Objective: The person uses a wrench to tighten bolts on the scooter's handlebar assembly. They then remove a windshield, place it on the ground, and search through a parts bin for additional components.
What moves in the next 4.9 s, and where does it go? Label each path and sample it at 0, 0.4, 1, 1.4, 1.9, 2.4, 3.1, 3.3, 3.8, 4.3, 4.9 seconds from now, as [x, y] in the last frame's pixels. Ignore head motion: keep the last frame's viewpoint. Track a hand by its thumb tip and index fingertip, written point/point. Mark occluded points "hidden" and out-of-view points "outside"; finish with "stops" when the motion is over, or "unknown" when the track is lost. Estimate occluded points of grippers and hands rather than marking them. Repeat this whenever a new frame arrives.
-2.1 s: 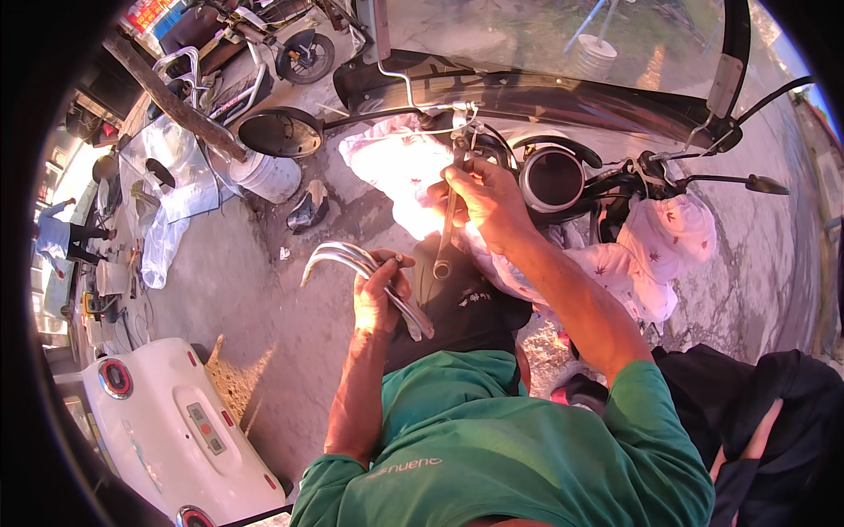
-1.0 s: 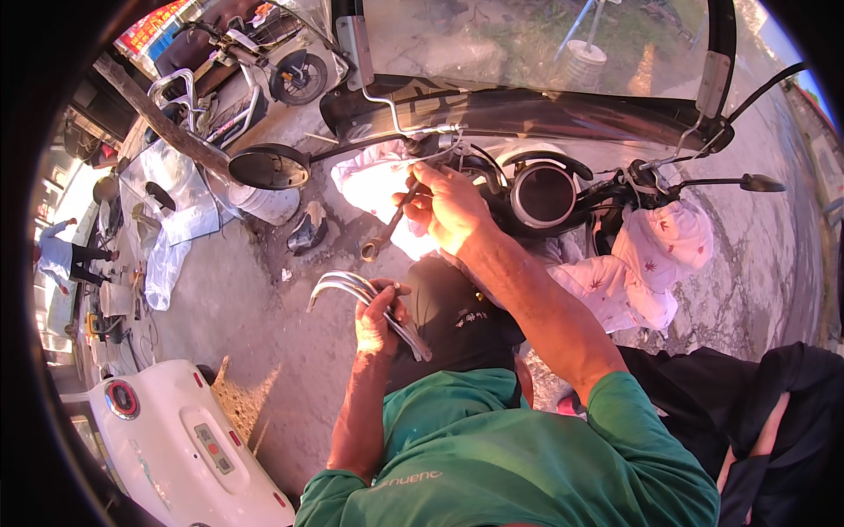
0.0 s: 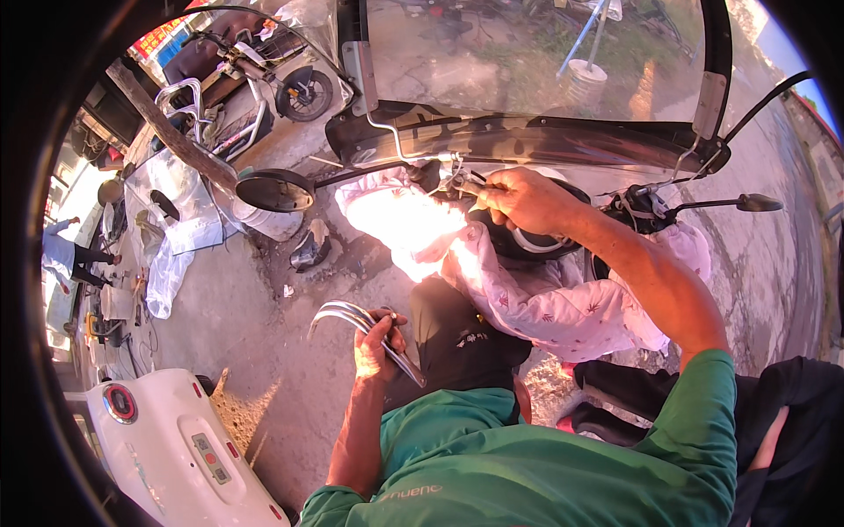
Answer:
metal ring wrench: [491, 194] [469, 241] [423, 233] [483, 168] [482, 252] [447, 245] [480, 167] [469, 152] [444, 177] [441, 173] [435, 174]
bunch of curved chrome tubes: [373, 325] [374, 328] [376, 329] [374, 331] [376, 332] [377, 332] [372, 337] [375, 335] [364, 328] [363, 194] [370, 154]
left hand: [385, 319]/[386, 315] [386, 321]/[386, 317] [389, 322]/[389, 318] [385, 325]/[385, 321] [388, 326]/[388, 323] [388, 327]/[389, 323] [385, 329]/[386, 326] [389, 329]/[390, 327] [361, 305]/[366, 295] [365, 158]/[383, 152] [385, 136]/[405, 130]
right hand: [484, 196]/[490, 208] [453, 209]/[452, 225] [427, 200]/[418, 213] [471, 170]/[482, 169] [469, 229]/[468, 239] [438, 213]/[437, 225] [472, 171]/[491, 177] [451, 174]/[463, 164] [440, 183]/[454, 168] stops

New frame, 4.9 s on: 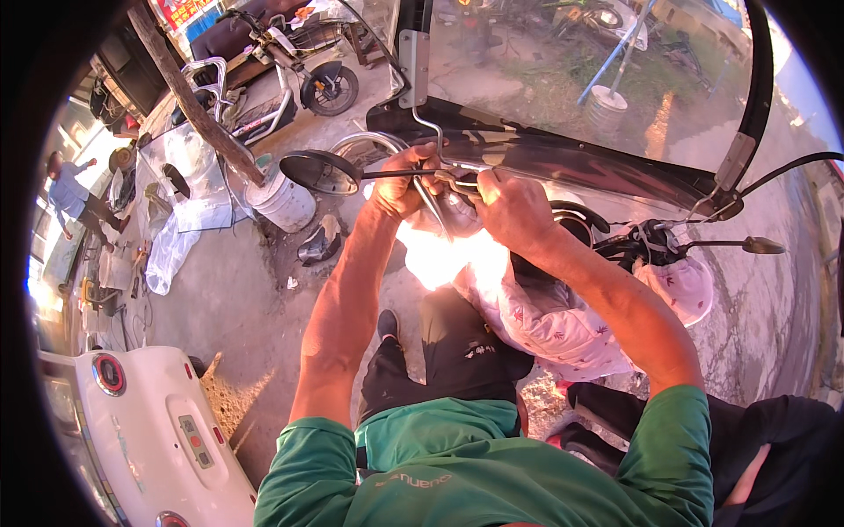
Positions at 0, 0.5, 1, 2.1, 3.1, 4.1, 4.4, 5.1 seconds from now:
metal ring wrench: [472, 190] [482, 198] [477, 190] [456, 192] [449, 187] [445, 194] [479, 205] [496, 275]
bunch of curved chrome tubes: [409, 161] [407, 170] [416, 167] [394, 180] [396, 179] [397, 178] [404, 181] [409, 180]
left hand: [428, 145]/[446, 142] [428, 149]/[445, 152] [435, 148]/[450, 148] [402, 145]/[420, 142] [405, 149]/[423, 145] [413, 151]/[428, 150] [416, 154]/[428, 156] [421, 155]/[430, 156]
right hand: [478, 201]/[491, 191] [476, 204]/[495, 197] [482, 191]/[494, 187] [455, 203]/[458, 202] [457, 204]/[460, 205] [459, 211]/[460, 208] [477, 225]/[490, 232] [485, 230]/[475, 250]

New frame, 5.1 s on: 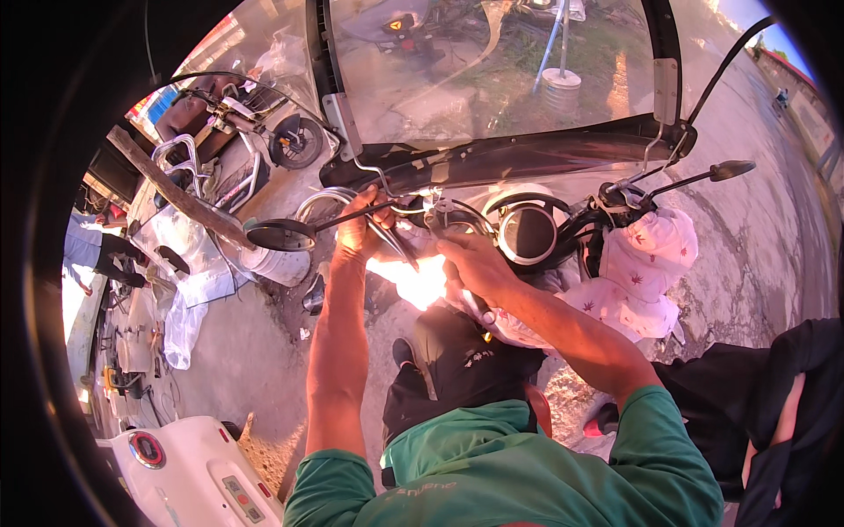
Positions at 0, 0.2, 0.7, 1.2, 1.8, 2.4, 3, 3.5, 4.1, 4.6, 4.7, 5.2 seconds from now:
metal ring wrench: [463, 279] [480, 270] [415, 269] [477, 228] [442, 274] [487, 222] [464, 212] [424, 212] [418, 215] [421, 210] [422, 209] [427, 206]
right hand: [441, 240]/[438, 261] [454, 237]/[450, 260] [414, 232]/[406, 246] [448, 221]/[460, 242] [425, 252]/[425, 264] [449, 237]/[456, 251] [462, 225]/[474, 232] [428, 218]/[436, 204] [427, 220]/[430, 207] [421, 221]/[423, 212] [422, 219]/[423, 208] [423, 220]/[425, 205]

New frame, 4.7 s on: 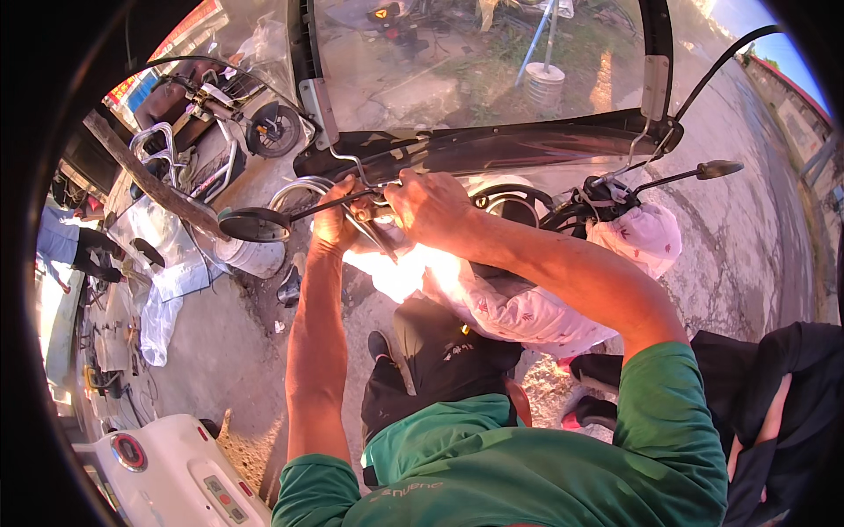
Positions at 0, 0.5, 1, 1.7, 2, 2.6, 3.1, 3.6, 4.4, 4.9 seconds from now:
metal ring wrench: [400, 199] [405, 196] [417, 201] [426, 204] [434, 194] [417, 205] [408, 202] stops
left hand: [347, 175]/[357, 183] [348, 177]/[354, 183] [346, 179]/[350, 193] [355, 175]/[360, 193] [355, 174]/[363, 187] [350, 176]/[353, 192] [340, 177]/[346, 193] stops
right hand: [400, 209]/[401, 198] [400, 210]/[403, 194] [400, 223]/[400, 210] [406, 213]/[406, 203] [415, 201]/[417, 195] [398, 216]/[401, 206] [389, 224]/[392, 219] [395, 223]/[398, 216] stops

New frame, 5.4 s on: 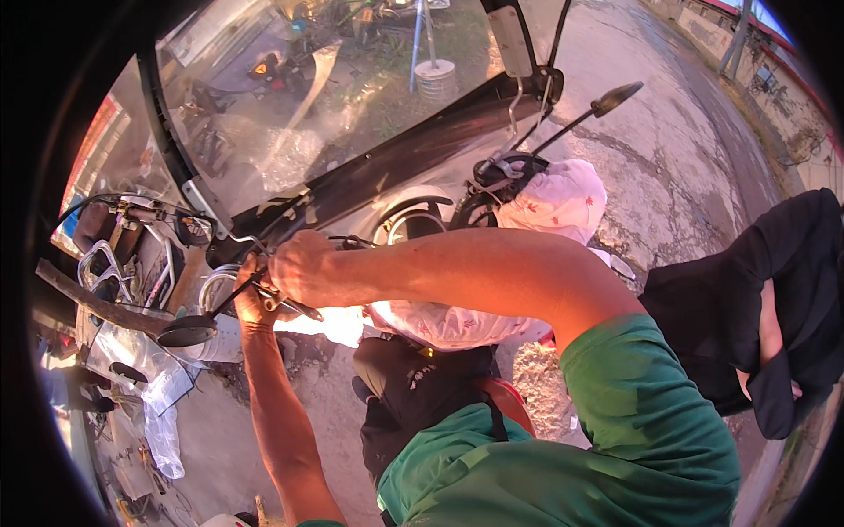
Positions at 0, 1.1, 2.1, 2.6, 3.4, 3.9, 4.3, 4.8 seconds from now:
metal ring wrench: [306, 257] [370, 281] [417, 325] [442, 370] [368, 394] [523, 154] [526, 141] [515, 94]
bunch of curved chrome tubes: [259, 287] [259, 284] [255, 289] [257, 277] [256, 292] [255, 288] [257, 285] [243, 278]
scooter windshield with black canopy: [330, 86] [330, 86] [330, 86] [330, 86] [330, 86] [330, 86] [321, 52] [277, 49]
left hand: [252, 255]/[263, 256] [254, 254]/[263, 251] [244, 258]/[259, 248] [257, 251]/[265, 258] [244, 260]/[252, 267] [245, 258]/[250, 268] [248, 256]/[251, 267] [229, 248]/[243, 240]
right hand: [301, 286]/[302, 278] [345, 286]/[341, 287] [396, 318]/[381, 323] [421, 361]/[416, 369] [360, 403]/[370, 417] [492, 133]/[505, 147] [500, 107]/[513, 120] [475, 60]/[488, 70]

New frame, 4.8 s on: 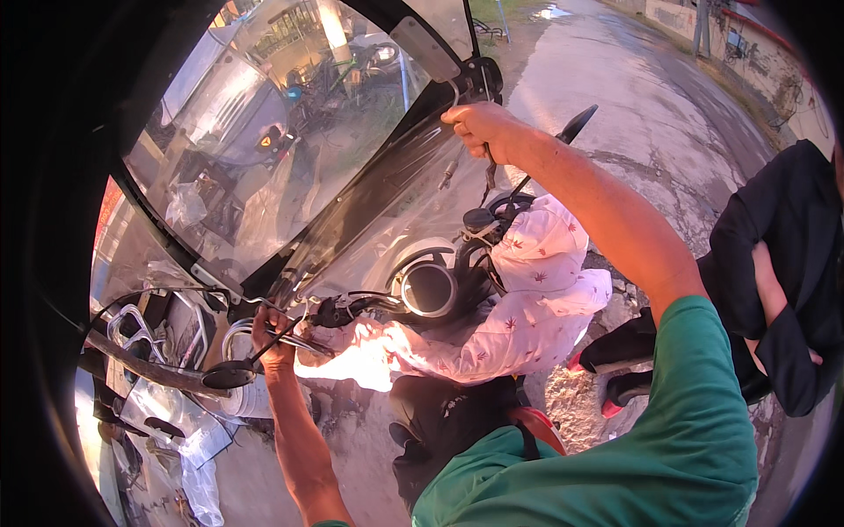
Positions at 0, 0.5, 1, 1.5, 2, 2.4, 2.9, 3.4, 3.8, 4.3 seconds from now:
metal ring wrench: [485, 142] [467, 133] [392, 118] [319, 144] [296, 181] [296, 208] [286, 243] [322, 272] [352, 293] [319, 276]
bunch of curved chrome tubes: [276, 335] [262, 331] [234, 349] [245, 379] [265, 393] [285, 396] [319, 401] [343, 419] [359, 477] [369, 477]
scooter windshield with black canopy: [277, 138] [270, 165] [217, 198] [194, 250] [203, 270] [222, 291] [243, 318] [259, 337] [300, 336] [314, 302]
left hand: [261, 309]/[272, 302] [251, 309]/[262, 304] [224, 325]/[234, 323] [232, 360]/[237, 367] [256, 379]/[261, 381] [281, 382]/[287, 382] [321, 387]/[324, 390] [345, 407]/[347, 411] [357, 463]/[359, 462] [354, 465]/[354, 460]
right hand: [444, 120]/[457, 126] [427, 102]/[433, 115] [346, 97]/[358, 110] [275, 145]/[283, 152] [268, 192]/[282, 197] [272, 221]/[284, 222] [270, 258]/[280, 258] [310, 281]/[318, 278] [344, 297]/[353, 294] [315, 279]/[318, 287]

